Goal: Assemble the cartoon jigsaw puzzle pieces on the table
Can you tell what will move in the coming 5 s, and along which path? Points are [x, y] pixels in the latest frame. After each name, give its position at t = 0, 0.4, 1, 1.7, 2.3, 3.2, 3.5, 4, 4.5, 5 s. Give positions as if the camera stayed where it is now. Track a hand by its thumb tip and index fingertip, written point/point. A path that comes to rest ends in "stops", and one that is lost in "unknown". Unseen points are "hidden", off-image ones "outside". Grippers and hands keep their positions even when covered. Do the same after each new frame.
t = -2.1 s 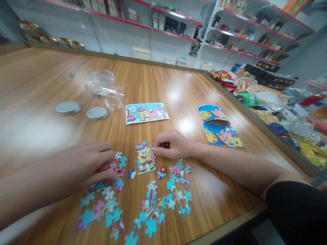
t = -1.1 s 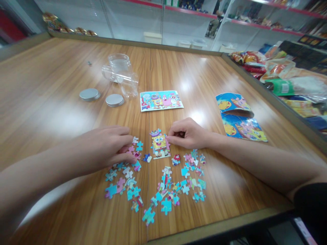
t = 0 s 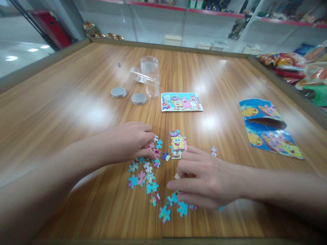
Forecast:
left hand: [156, 155]/[145, 149] [168, 159]/[171, 144] [168, 168]/[179, 147] [167, 167]/[178, 147] [166, 167]/[178, 147] [166, 167]/[176, 150] [166, 166]/[176, 151] [166, 165]/[174, 154] [166, 163]/[172, 155] [166, 162]/[172, 154]
right hand: [182, 194]/[176, 186] [179, 201]/[181, 194] [179, 203]/[182, 192] [178, 197]/[181, 186] [179, 196]/[183, 186] [179, 190]/[179, 179] [179, 192]/[182, 179] [180, 192]/[179, 183] stops

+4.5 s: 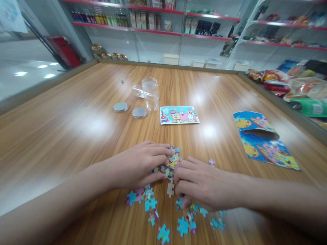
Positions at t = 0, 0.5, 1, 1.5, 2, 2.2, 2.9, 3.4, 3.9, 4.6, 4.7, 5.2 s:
turquoise puzzle piece: hidden hidden hidden hidden hidden hidden hidden [182, 154] [182, 154] [186, 151] [183, 150] [174, 142]
left hand: [165, 176]/[171, 168] [165, 176]/[171, 167] [165, 176]/[171, 167] [165, 175]/[170, 167] [165, 176]/[171, 167] [165, 175]/[170, 167] [167, 174]/[169, 168] [167, 169]/[174, 170] [169, 172]/[173, 171] stops
right hand: [180, 209]/[180, 195] [180, 211]/[180, 196] [180, 209]/[182, 199] [180, 202]/[179, 194] [181, 202]/[179, 196] [181, 198]/[181, 196] [185, 166]/[181, 170] [184, 149]/[183, 151] [182, 151]/[183, 153] [187, 147]/[184, 147] [188, 148]/[185, 149] [180, 173]/[176, 159]

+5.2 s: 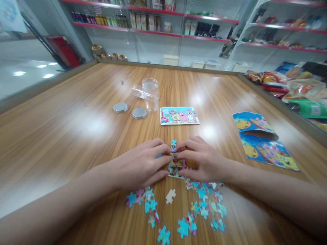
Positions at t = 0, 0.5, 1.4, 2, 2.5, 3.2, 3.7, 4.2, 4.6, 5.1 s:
partly assembled SpongeBob puzzle section: [176, 162] [176, 161] [176, 155] [174, 152] stops
turquoise puzzle piece: [174, 143] [172, 142] [170, 138] stops
left hand: [169, 172]/[173, 165] [168, 170]/[174, 157] [166, 169]/[170, 154] [150, 168]/[157, 148] [158, 160]/[159, 153] [154, 154]/[163, 154] [148, 159]/[165, 153] [160, 161]/[159, 159] stops
right hand: [180, 174]/[176, 160] [181, 179]/[174, 158] [179, 174]/[175, 148] [179, 170]/[174, 149] [180, 167]/[175, 150] [180, 166]/[175, 150] [180, 166]/[174, 149] [182, 159]/[177, 146] [185, 154]/[180, 151] [187, 153]/[178, 153]

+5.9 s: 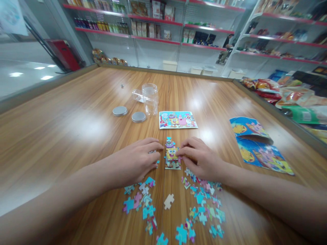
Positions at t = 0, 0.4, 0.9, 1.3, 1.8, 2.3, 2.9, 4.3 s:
left hand: [157, 162]/[158, 163] [154, 163]/[153, 163] [156, 164]/[153, 164] [146, 152]/[141, 155] [150, 160]/[144, 160] [152, 160]/[150, 158] [154, 165]/[145, 162] [154, 164]/[145, 162]

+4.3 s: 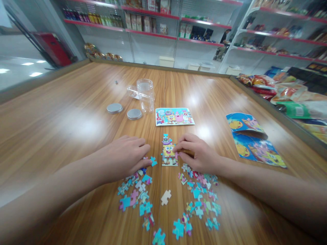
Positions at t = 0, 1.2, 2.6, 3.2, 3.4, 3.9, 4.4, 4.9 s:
multicolored puzzle edge piece: [183, 179] [183, 179] [183, 179] [183, 179] [183, 179] [183, 179] [179, 174] [177, 166]
left hand: [151, 161]/[141, 160] [151, 161]/[142, 160] [151, 161]/[141, 159] [151, 161]/[142, 159] [152, 161]/[142, 159] [158, 166]/[161, 161] [158, 176]/[167, 163] [157, 176]/[167, 163]
right hand: [181, 153]/[174, 153] [183, 151]/[178, 155] [182, 152]/[177, 156] [182, 152]/[177, 156] [183, 151]/[178, 156] [183, 164]/[180, 166] [182, 174]/[179, 173] [180, 170]/[177, 166]

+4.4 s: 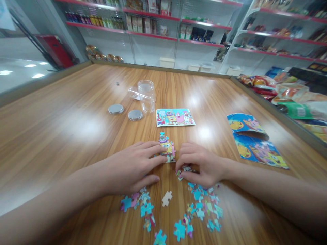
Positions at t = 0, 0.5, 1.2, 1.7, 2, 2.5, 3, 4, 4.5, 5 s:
multicolored puzzle edge piece: [180, 175] [178, 167] [179, 164] [179, 163] [180, 160] [177, 158] stops
left hand: [158, 178]/[168, 164] [158, 177]/[168, 164] [158, 175]/[169, 162] [158, 175]/[167, 163] [157, 174]/[162, 168] [157, 175]/[161, 169] [156, 174]/[162, 168] [157, 174]/[162, 168] [159, 169]/[161, 168] [159, 171]/[161, 169]
right hand: [183, 175]/[180, 174] [181, 171]/[178, 167] [182, 168]/[181, 163] [182, 167]/[181, 163] [180, 164]/[180, 157] [178, 161]/[179, 154] [178, 163]/[180, 157] [178, 164]/[180, 159] [177, 164]/[179, 159] [178, 163]/[177, 157]

